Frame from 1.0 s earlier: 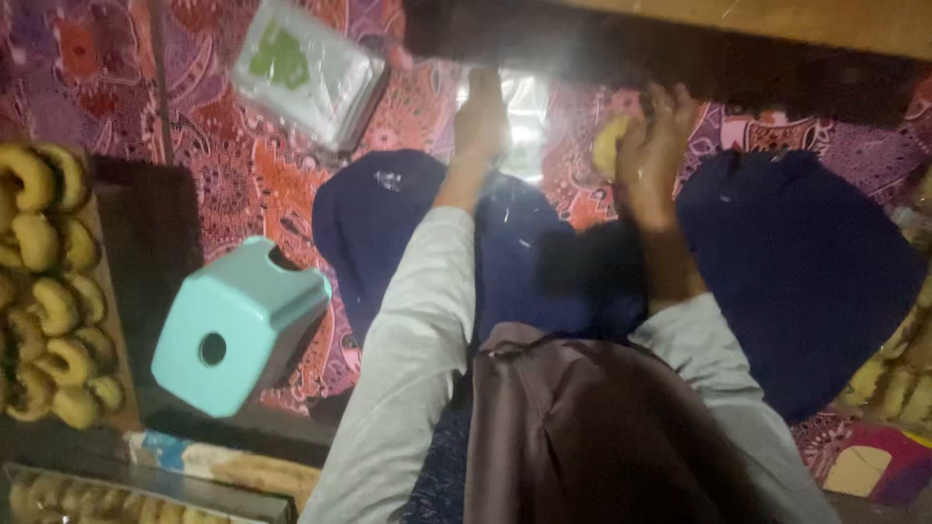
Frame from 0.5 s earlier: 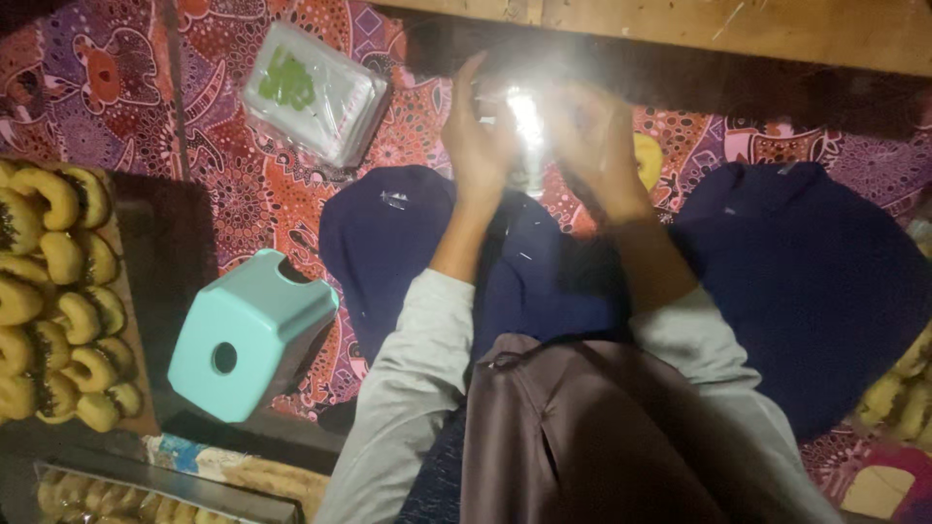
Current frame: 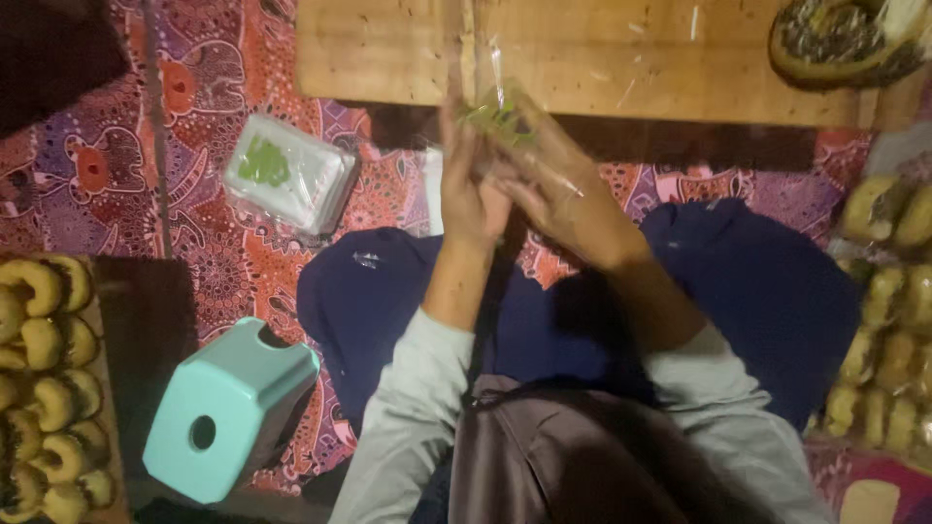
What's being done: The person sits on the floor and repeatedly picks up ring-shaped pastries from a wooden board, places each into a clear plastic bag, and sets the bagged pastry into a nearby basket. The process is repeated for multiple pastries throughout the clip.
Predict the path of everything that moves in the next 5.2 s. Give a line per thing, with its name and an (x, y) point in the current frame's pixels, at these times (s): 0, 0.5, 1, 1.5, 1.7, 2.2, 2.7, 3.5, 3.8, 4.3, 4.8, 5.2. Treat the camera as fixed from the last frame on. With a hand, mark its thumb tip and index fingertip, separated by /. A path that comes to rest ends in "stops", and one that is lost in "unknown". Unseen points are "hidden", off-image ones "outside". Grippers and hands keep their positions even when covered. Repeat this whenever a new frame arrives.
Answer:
clear plastic bag with green logo: (498, 128) (448, 47) (455, 101) (478, 166) (411, 253) (256, 476) (242, 468) (296, 401) (303, 363) (546, 211) (575, 215) (575, 215)
ring pastry with chocolate sprinkles: hidden outside (493, 122) (473, 151) (404, 243) (260, 488) (246, 472) (298, 405) (303, 361) (547, 211) (575, 215) (575, 215)
clear plastic bag with green logo: hidden hidden hidden hidden hidden (446, 216) (446, 216) (446, 216) (446, 216) (463, 197) (454, 186) (494, 149)
left hand: (493, 140)/(461, 97) (407, 63)/(429, 44) (392, 112)/(426, 60) (527, 194)/(510, 179) (502, 259)/(482, 231) (330, 347)/(333, 330) (324, 353)/(324, 335) (333, 305)/(344, 308) (320, 340)/(334, 344) (466, 193)/(461, 182) (453, 188)/(430, 155) (497, 189)/(483, 163)
right hand: (520, 191)/(509, 142) outside (511, 181)/(543, 89) (508, 167)/(540, 95) (476, 211)/(482, 140) (352, 358)/(349, 345) (429, 258)/(423, 233) (388, 299)/(383, 292) (400, 284)/(409, 288) (560, 189)/(564, 180) (473, 171)/(471, 161) (502, 185)/(499, 139)

